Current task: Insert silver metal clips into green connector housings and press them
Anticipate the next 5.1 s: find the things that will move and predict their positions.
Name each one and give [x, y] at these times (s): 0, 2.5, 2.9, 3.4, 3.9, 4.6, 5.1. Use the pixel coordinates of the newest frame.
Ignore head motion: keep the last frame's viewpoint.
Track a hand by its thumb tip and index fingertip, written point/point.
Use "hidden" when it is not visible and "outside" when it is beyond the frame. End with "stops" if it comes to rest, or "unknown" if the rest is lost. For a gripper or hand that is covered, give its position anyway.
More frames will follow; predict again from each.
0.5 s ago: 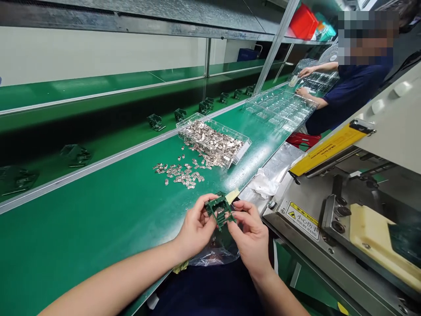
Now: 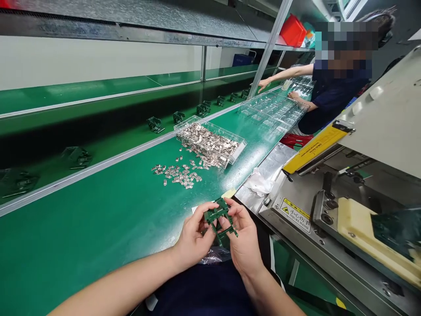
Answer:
green connector housing: [220, 219] [127, 131] [133, 131] stops
green connector housing: [76, 157] [76, 157] [87, 141] [97, 196] [116, 204] [193, 228] [197, 233]
silver metal clip: hidden hidden hidden [188, 149] [194, 201] [197, 232] [199, 235]
left hand: [217, 223]/[220, 208] [135, 130]/[118, 126] [96, 143]/[88, 138] [113, 202]/[86, 185] [131, 213]/[122, 193] [198, 237]/[191, 216] [193, 235]/[194, 221]
right hand: [222, 217]/[228, 213] [223, 181]/[222, 176] [186, 151]/[178, 150] [192, 154]/[189, 154] [193, 199]/[194, 202] [204, 232]/[206, 224] [201, 232]/[206, 223]

